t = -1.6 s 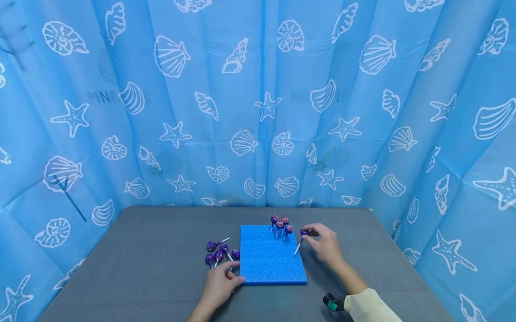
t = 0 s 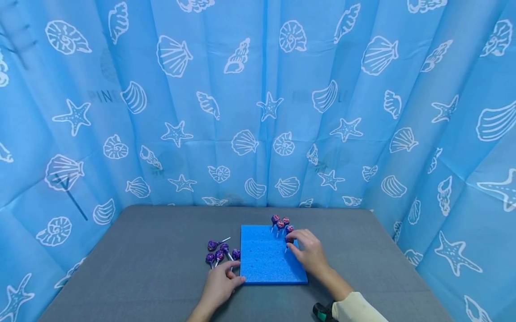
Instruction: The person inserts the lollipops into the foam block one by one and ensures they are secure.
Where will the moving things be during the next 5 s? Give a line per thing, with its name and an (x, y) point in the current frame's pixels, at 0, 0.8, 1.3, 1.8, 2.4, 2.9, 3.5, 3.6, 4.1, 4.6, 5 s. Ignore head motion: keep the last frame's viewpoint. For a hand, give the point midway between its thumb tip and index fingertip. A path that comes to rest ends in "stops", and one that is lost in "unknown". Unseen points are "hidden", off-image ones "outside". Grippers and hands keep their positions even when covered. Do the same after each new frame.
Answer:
purple lollipop: (215, 244) (215, 244) (215, 244) (215, 244) (215, 244) (215, 244) (215, 244) (215, 244) (216, 243) (216, 239) (223, 227)
right hand: (292, 242) (296, 237) (305, 241) (302, 246) (300, 251) stops

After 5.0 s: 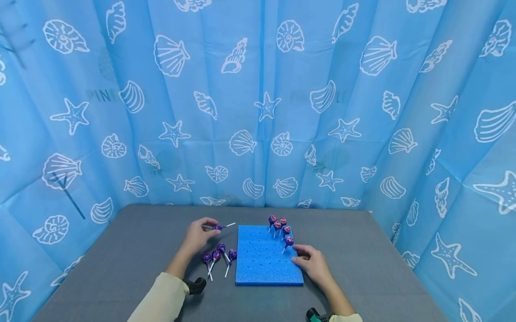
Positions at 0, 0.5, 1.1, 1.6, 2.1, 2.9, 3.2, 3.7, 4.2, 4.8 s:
purple lollipop: (220, 227) (237, 222) (250, 222) (255, 221) (260, 222) stops
left hand: (224, 228) (241, 221) (254, 220) (261, 219) (267, 220) (269, 222) (267, 222) (258, 225) (246, 233) (233, 238)

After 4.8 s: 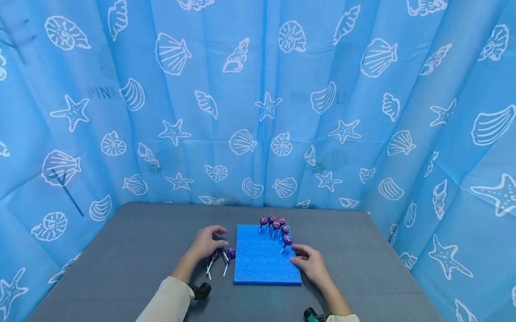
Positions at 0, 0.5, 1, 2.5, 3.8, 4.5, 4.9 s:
purple lollipop: hidden (221, 248) (222, 247) (239, 225) (250, 224) stops
left hand: (232, 237) (228, 241) (228, 239) (242, 221) (257, 222) (256, 221) (253, 222)

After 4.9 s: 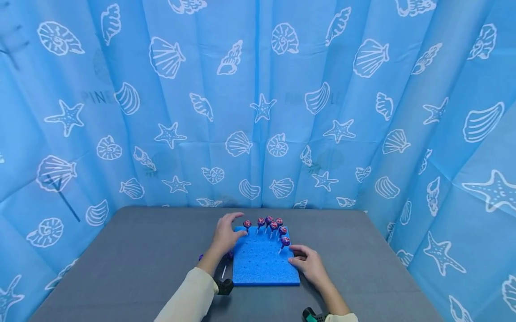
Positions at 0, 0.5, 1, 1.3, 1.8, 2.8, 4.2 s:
purple lollipop: (230, 256) (230, 256) (230, 256) (229, 255) (229, 253) (232, 235) (244, 232)
left hand: (250, 223) (246, 235) (241, 247) (240, 251) (239, 248) (238, 230) (251, 230)

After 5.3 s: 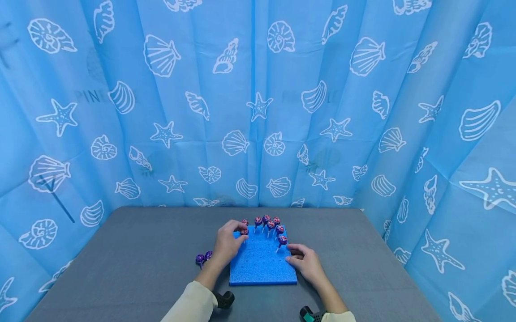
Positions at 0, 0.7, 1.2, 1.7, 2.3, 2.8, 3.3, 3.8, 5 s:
purple lollipop: (209, 256) (209, 256) (209, 256) (209, 256) (209, 256) (209, 256) (209, 256) (210, 256) (216, 247)
left hand: (252, 232) (252, 231) (252, 230) (246, 233) (241, 240) (228, 245) (221, 251) (221, 253) (223, 242)

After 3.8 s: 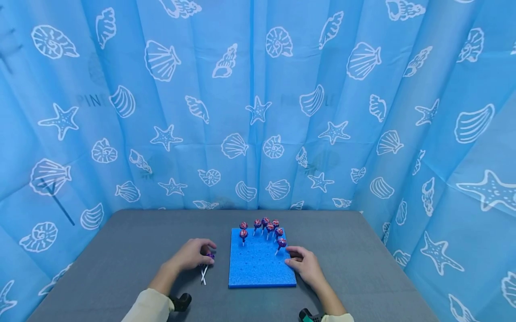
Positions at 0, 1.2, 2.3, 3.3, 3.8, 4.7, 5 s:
purple lollipop: (210, 258) (215, 249) (225, 241) (234, 242) (238, 241) stops
left hand: (220, 255) (223, 244) (228, 238) (240, 239) (246, 241) stops

